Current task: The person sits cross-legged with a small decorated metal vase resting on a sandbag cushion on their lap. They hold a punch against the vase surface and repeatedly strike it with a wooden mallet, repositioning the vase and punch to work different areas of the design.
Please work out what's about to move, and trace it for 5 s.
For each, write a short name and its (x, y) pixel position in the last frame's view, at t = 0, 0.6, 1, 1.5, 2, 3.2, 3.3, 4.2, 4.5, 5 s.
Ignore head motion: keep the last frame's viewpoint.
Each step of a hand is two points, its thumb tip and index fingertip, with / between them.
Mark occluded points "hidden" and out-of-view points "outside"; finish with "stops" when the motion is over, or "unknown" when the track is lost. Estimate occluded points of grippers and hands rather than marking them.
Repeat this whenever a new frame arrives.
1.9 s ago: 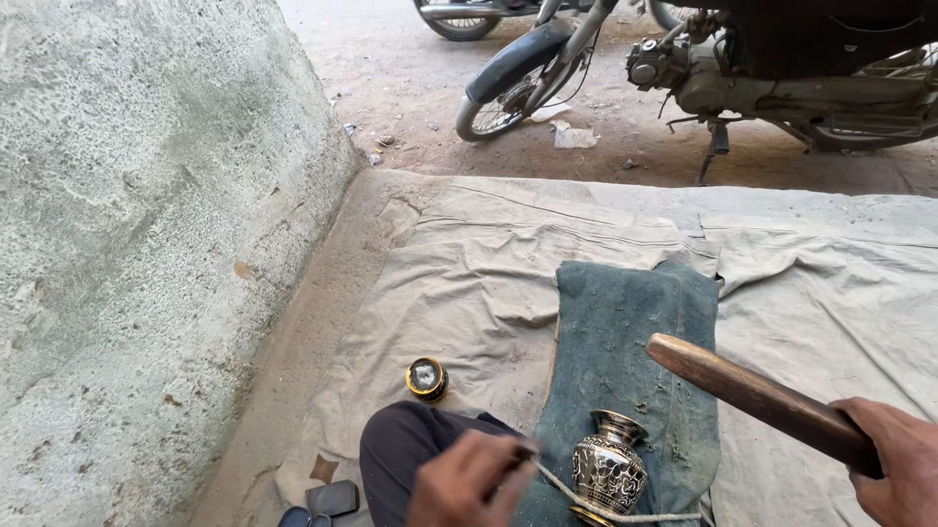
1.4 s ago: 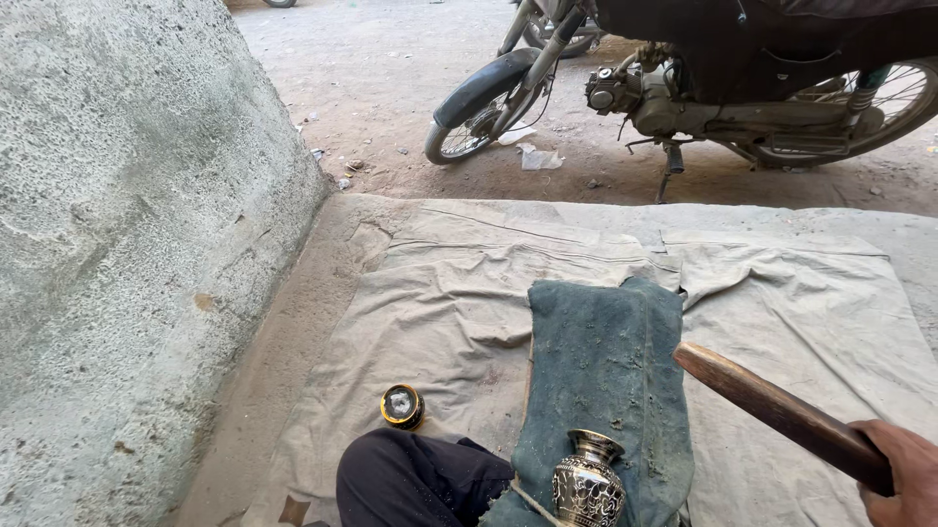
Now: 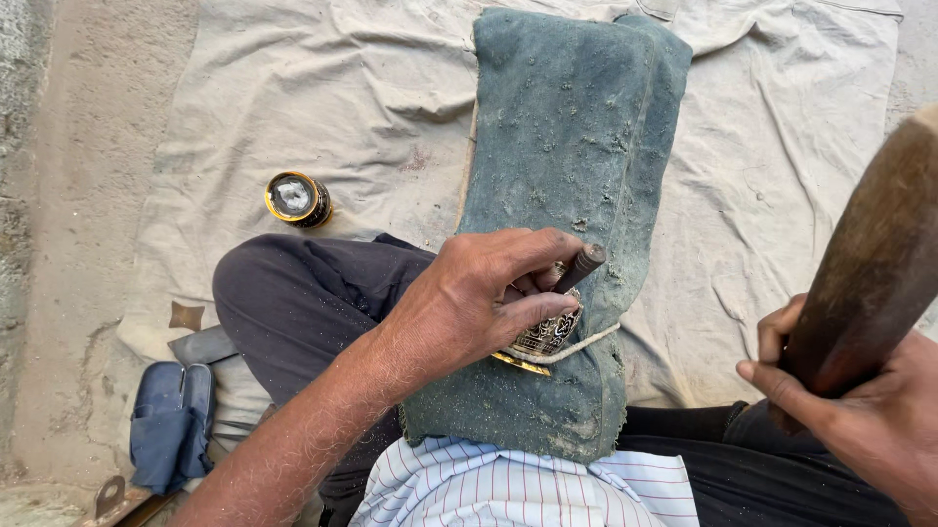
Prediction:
wooden mallet: (865, 271) (758, 302) (757, 315) (885, 197) (886, 217) (579, 259) (576, 265) (698, 248) (864, 285) (823, 303)
dark metal punch: (576, 271) (597, 297) (596, 299) (576, 262) (570, 281) (497, 292) (487, 283) (517, 236) (554, 242) (603, 251)
engraved black and brass vase: (545, 319) (550, 304) (542, 305) (547, 306) (544, 304) (542, 309) (535, 309) (551, 281) (541, 305) (549, 308)
left hand: (573, 316)/(583, 255) (576, 328)/(602, 274) (573, 327)/(598, 283) (576, 302)/(574, 240) (568, 318)/(575, 261) (504, 320)/(495, 266) (494, 315)/(486, 264) (530, 264)/(526, 224) (545, 291)/(551, 237) (587, 291)/(606, 232)
right hand: (752, 370)/(772, 357) (796, 325)/(801, 318) (807, 340)/(809, 326) (820, 307)/(817, 286) (833, 314)/(827, 285) (606, 371)/(593, 304) (601, 369)/(587, 310) (667, 315)/(665, 297) (760, 437)/(790, 340) (741, 410)/(774, 362)

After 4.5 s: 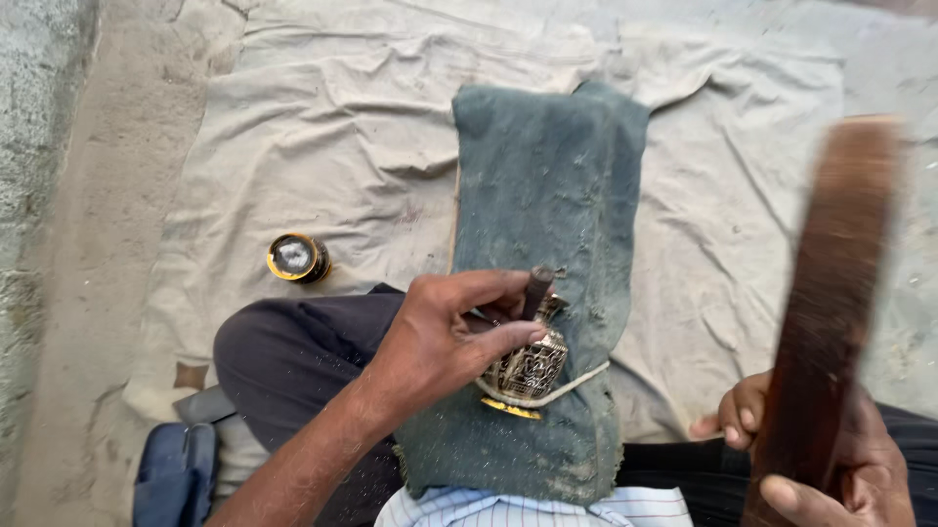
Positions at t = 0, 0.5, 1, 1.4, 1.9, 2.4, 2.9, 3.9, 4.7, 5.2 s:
wooden mallet: (824, 322) (798, 337) (732, 358) (779, 359) (791, 369) (891, 381) (832, 397) (900, 416) (824, 380) (749, 374)
dark metal punch: (535, 296) (581, 302) (588, 316) (592, 315) (590, 318) (589, 318) (591, 321) (601, 318) (600, 301) (614, 326)
engraved black and brass vase: (526, 357) (531, 361) (527, 362) (515, 360) (507, 356) (500, 351) (498, 350) (503, 349) (521, 365) (532, 370)
left hand: (530, 342)/(532, 291) (569, 341)/(582, 285) (578, 347)/(598, 289) (569, 351)/(603, 290) (567, 353)/(607, 294) (566, 352)/(607, 297) (560, 349)/(614, 296) (567, 350)/(619, 310) (581, 344)/(595, 299) (591, 353)/(618, 307)
right hand: (747, 476)/(765, 377) (734, 447)/(760, 397) (750, 416)/(770, 394) (770, 428)/(783, 400) (786, 431)/(796, 406) (776, 424)/(808, 409) (798, 440)/(819, 417) (775, 446)/(805, 417) (763, 472)/(779, 421) (742, 480)/(772, 421)

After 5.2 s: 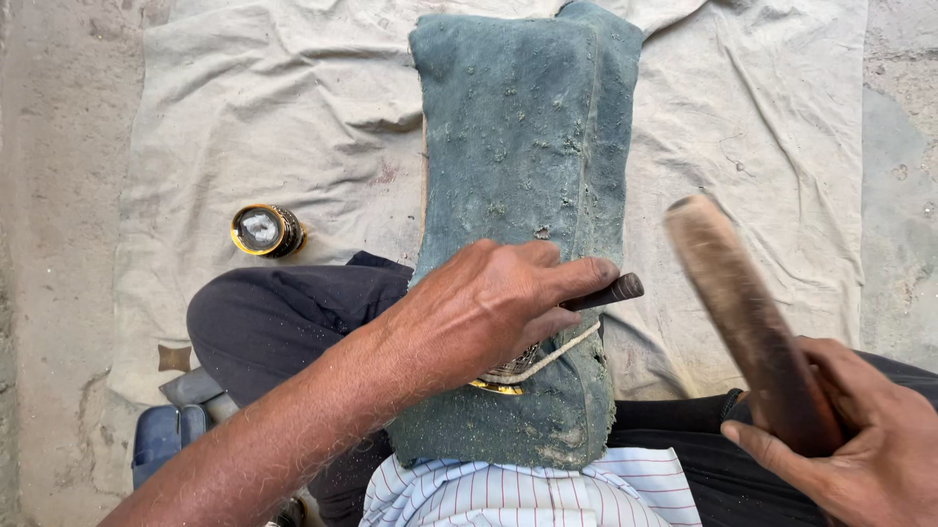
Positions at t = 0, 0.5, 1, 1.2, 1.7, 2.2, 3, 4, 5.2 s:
wooden mallet: (753, 328) (765, 354) (850, 358) (845, 369) (836, 391) (743, 409) (794, 422) (804, 514) (852, 327)
dark metal punch: (602, 294) (602, 296) (604, 301) (603, 301) (606, 308) (607, 312) (609, 318) (614, 318) (518, 309)
engraved black and brass vase: (513, 348) (501, 349) (499, 346) (497, 345) (495, 344) (493, 342) (494, 338) (494, 335) (475, 341)
left hand: (577, 326)/(607, 273) (575, 332)/(614, 275) (564, 341)/(615, 285) (571, 340)/(626, 286) (566, 343)/(626, 289) (568, 342)/(627, 296) (563, 343)/(624, 300) (572, 344)/(633, 307) (508, 354)/(521, 288)
right hand: (743, 437)/(776, 376) (739, 452)/(771, 405) (723, 449)/(756, 402) (727, 455)/(763, 412) (733, 470)/(770, 444) (721, 496)/(759, 463) (710, 485)/(751, 465) (757, 465)/(801, 449) (819, 403)/(789, 382)

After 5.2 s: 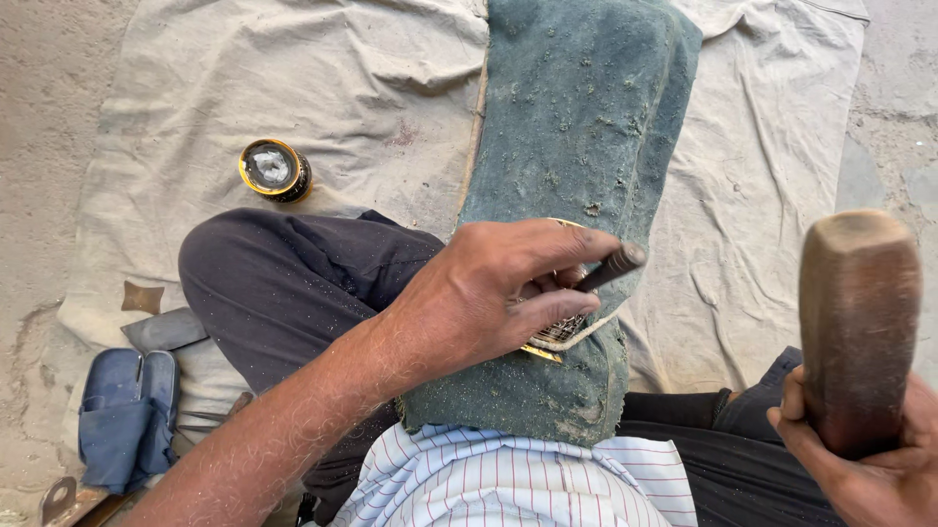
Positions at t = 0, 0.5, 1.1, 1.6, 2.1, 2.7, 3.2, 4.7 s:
wooden mallet: (859, 334) (845, 323) (908, 438) (893, 462) (768, 387) (780, 381) (770, 368) (903, 375)
dark metal punch: (608, 269) (609, 292) (619, 336) (636, 319) (634, 335) (629, 328) (625, 319) (615, 300)
left hand: (589, 314)/(617, 249) (583, 328)/(615, 268) (576, 350)/(632, 321) (595, 349)/(657, 300) (588, 353)/(658, 315) (587, 354)/(652, 311) (587, 346)/(653, 295) (588, 330)/(636, 276)
right hand: (822, 399)/(792, 380) (901, 380)/(878, 357) (808, 421)/(837, 413) (777, 413)/(807, 427) (787, 419)/(822, 398) (806, 425)/(824, 398) (804, 409)/(824, 383) (802, 395)/(839, 371)

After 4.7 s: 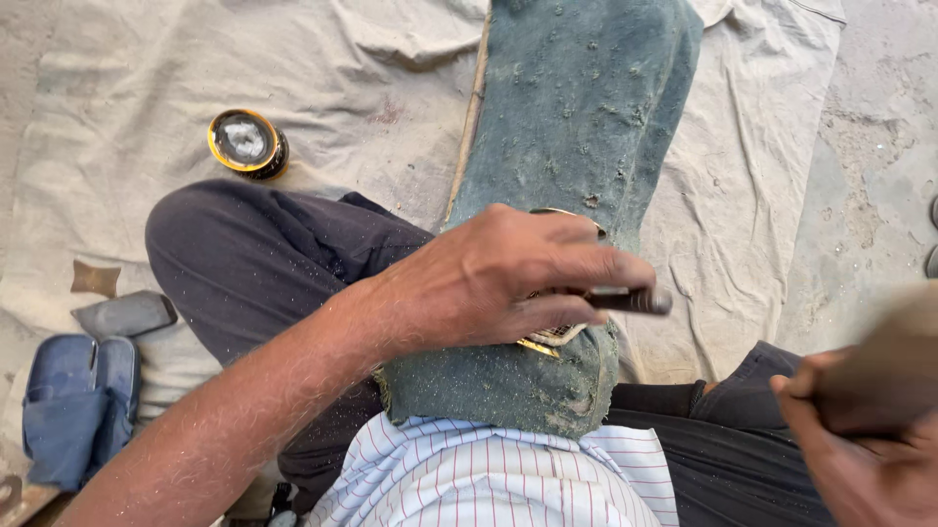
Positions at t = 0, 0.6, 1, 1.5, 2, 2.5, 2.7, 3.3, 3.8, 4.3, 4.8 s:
wooden mallet: (879, 373) (738, 227) (692, 243) (786, 271) (829, 360) (752, 271) (741, 291) (742, 281) (745, 268) (742, 271) (755, 262)
dark metal punch: (627, 300) (560, 255) (582, 272) (628, 278) (641, 281) (628, 276) (623, 274) (625, 269) (623, 272) (619, 269) (619, 277)
engraved black and brass vase: (555, 285) (570, 286) (578, 292) (580, 284) (586, 286) (581, 283) stops
left hand: (597, 330)/(652, 276) (578, 294)/(563, 234) (587, 295)/(579, 236) (610, 313)/(641, 247) (621, 317)/(661, 259) (604, 312)/(631, 248) (605, 308)/(630, 243) (605, 307)/(629, 244) (606, 307)/(632, 244) (607, 304)/(622, 239) (602, 312)/(628, 249)
right hand: (783, 390)/(820, 368) (804, 316)/(822, 293) (790, 281)/(804, 257) (778, 322)/(786, 294) (737, 359)/(761, 343) (785, 343)/(789, 316) (787, 339)/(790, 313) (791, 335)/(795, 313) (790, 334)/(797, 316) (786, 322)/(796, 306) (789, 324)/(801, 312)

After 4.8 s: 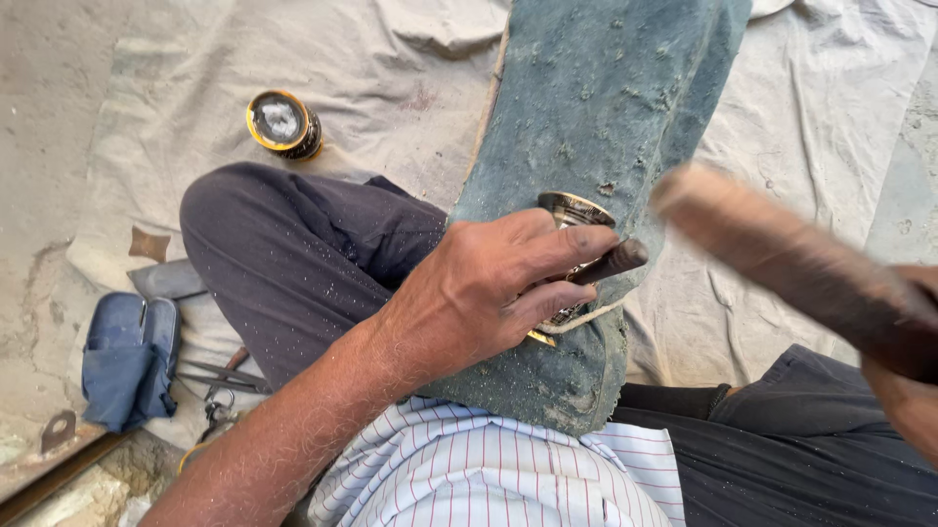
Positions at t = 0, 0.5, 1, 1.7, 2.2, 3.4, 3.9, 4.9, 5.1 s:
wooden mallet: (799, 271) (815, 304) (694, 260) (715, 261) (918, 207) (727, 188) (815, 176) (713, 226) (810, 188)
dark metal punch: (607, 265) (608, 280) (521, 238) (607, 229) (609, 227) (626, 235) (633, 238) (635, 247) (636, 248)
engraved black and brass vase: (563, 271) (561, 272) (556, 268) (579, 279) (587, 285) (585, 282) (585, 285) (570, 284) (569, 282)
left hand: (588, 302)/(617, 235) (583, 311)/(625, 258) (518, 278)/(522, 217) (604, 274)/(607, 204) (615, 263)/(615, 193) (615, 273)/(631, 210) (618, 279)/(643, 210) (610, 285)/(641, 227) (610, 283)/(642, 224)
right hand: (834, 342)/(850, 329) (833, 359)/(854, 349) (642, 352)/(643, 294) (654, 337)/(674, 289) (803, 335)/(835, 273) (788, 280)/(809, 226) (776, 299)/(793, 246) (769, 304)/(792, 263) (770, 292)/(797, 250)

